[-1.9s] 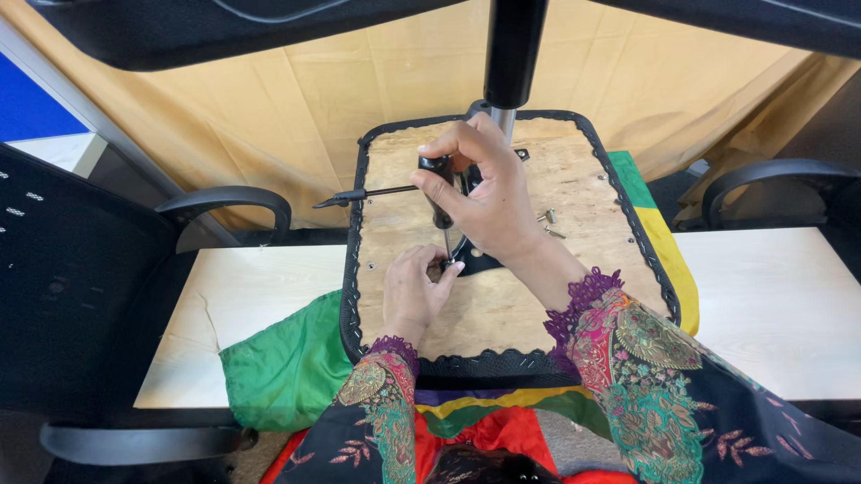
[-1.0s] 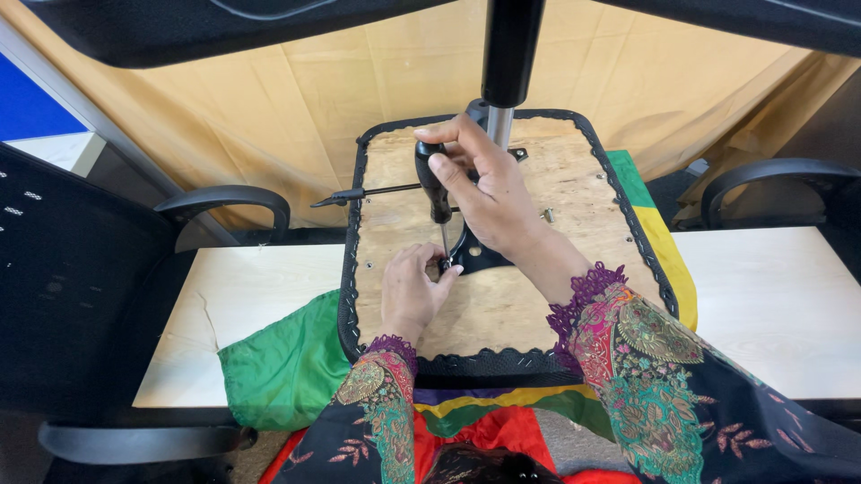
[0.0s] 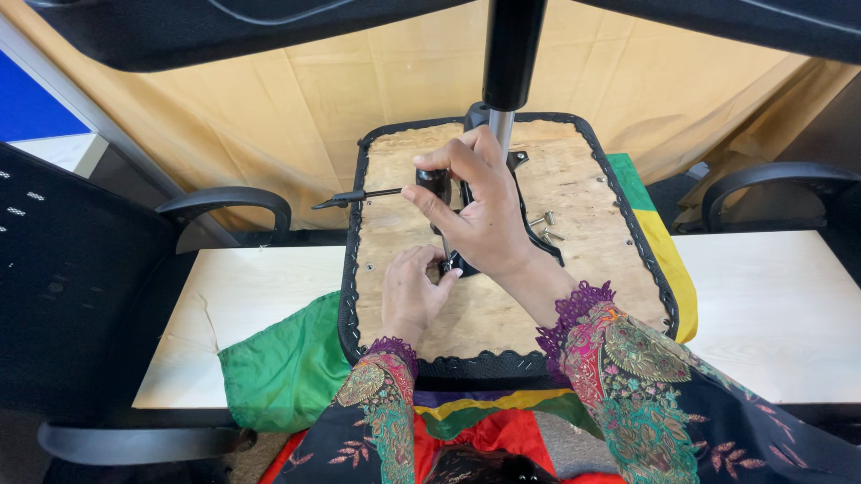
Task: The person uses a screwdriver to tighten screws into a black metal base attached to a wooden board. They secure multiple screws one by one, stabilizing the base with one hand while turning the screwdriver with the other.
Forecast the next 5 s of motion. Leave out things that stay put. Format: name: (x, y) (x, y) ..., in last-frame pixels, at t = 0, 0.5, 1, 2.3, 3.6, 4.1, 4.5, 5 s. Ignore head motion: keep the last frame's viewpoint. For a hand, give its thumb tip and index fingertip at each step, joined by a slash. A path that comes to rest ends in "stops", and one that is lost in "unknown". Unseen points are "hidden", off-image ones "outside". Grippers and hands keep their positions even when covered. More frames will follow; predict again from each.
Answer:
right hand: (410, 193)/(425, 167) (417, 183)/(431, 148) (426, 177)/(434, 142) (426, 177)/(440, 155) (434, 172)/(436, 150) (441, 167)/(438, 149) (429, 169)/(444, 153) (426, 170)/(447, 156)

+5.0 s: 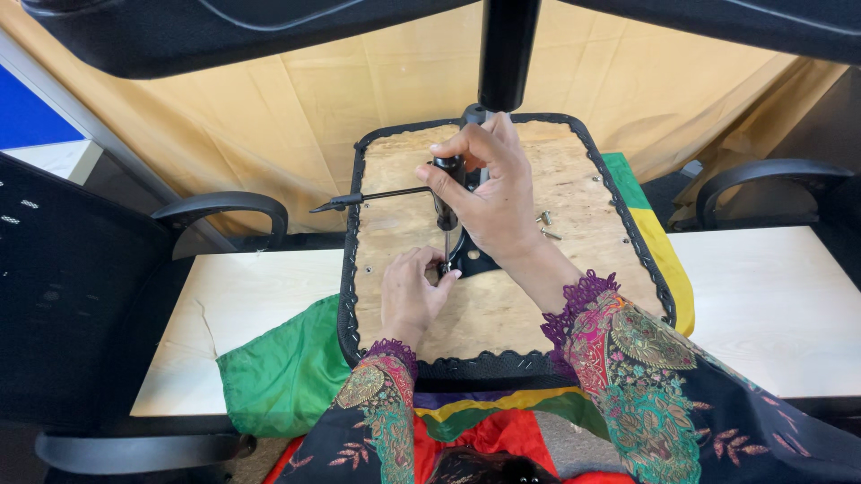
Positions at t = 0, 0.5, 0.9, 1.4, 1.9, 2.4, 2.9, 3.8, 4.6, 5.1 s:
right hand: (421, 171)/(442, 158) (421, 175)/(424, 155) (436, 166)/(424, 152) (419, 178)/(433, 156) (420, 171)/(441, 161) (420, 174)/(434, 160) (429, 162)/(422, 152) (419, 185)/(430, 163) (425, 175)/(433, 160) (414, 183)/(436, 170)

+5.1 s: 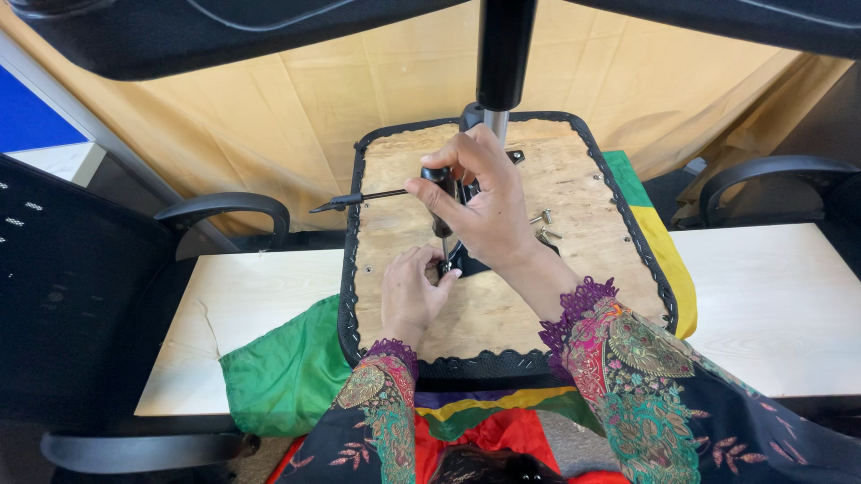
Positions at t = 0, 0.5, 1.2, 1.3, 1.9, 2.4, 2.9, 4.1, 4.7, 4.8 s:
right hand: (414, 185)/(435, 171) (414, 188)/(424, 169) (419, 186)/(429, 170) (413, 191)/(425, 174) (411, 192)/(423, 173) (434, 163)/(431, 152) (438, 165)/(433, 158) (426, 180)/(430, 163) (414, 200)/(432, 164) (428, 180)/(424, 155)

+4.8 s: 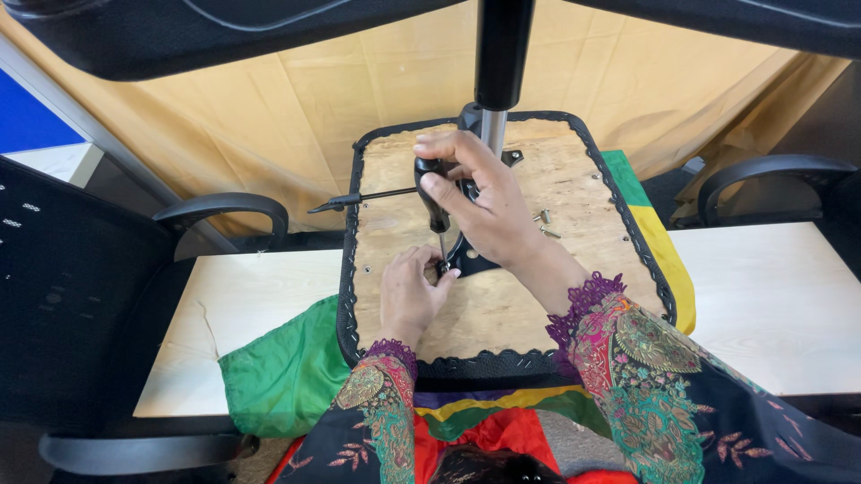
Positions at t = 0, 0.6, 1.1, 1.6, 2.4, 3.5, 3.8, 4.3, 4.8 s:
right hand: (427, 180)/(423, 155) (409, 199)/(413, 176) (417, 186)/(439, 169) (424, 178)/(434, 165) (416, 186)/(435, 169) (429, 179)/(421, 167) (421, 187)/(426, 172) (431, 169)/(422, 155) (423, 187)/(430, 166)

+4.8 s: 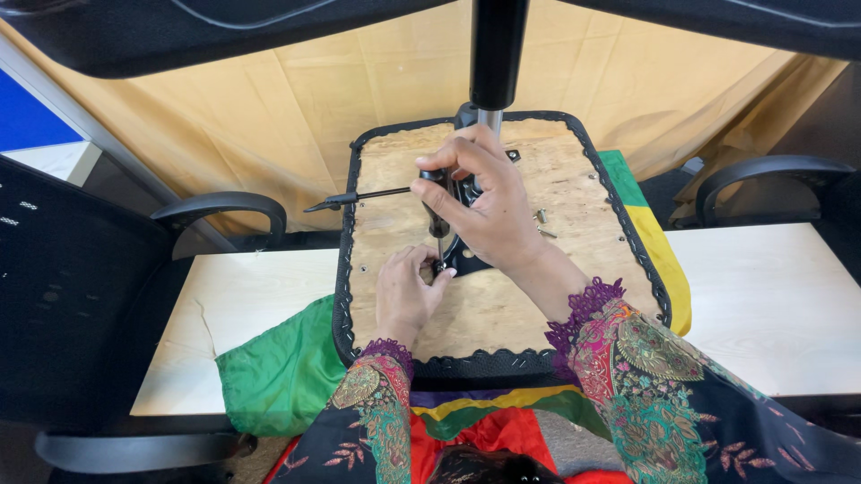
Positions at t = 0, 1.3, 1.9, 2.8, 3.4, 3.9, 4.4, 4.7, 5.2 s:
right hand: (419, 187)/(427, 166) (411, 197)/(425, 175) (415, 192)/(432, 178) (426, 180)/(425, 164) (425, 182)/(424, 167) (420, 179)/(431, 166) (420, 184)/(434, 169) (430, 172)/(425, 159) (420, 181)/(439, 166)

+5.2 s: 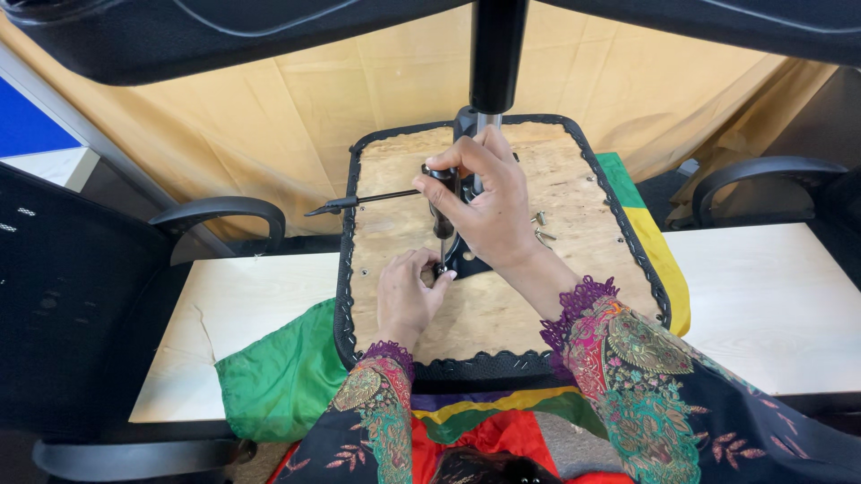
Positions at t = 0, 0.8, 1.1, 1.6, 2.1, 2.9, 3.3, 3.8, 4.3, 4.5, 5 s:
right hand: (419, 184)/(438, 169) (416, 192)/(427, 170) (412, 191)/(413, 171) (421, 189)/(417, 165) (411, 202)/(428, 176) (417, 198)/(435, 181) (415, 194)/(421, 178) (423, 190)/(422, 175) (413, 202)/(429, 186) (432, 184)/(429, 168) (422, 196)/(436, 179)

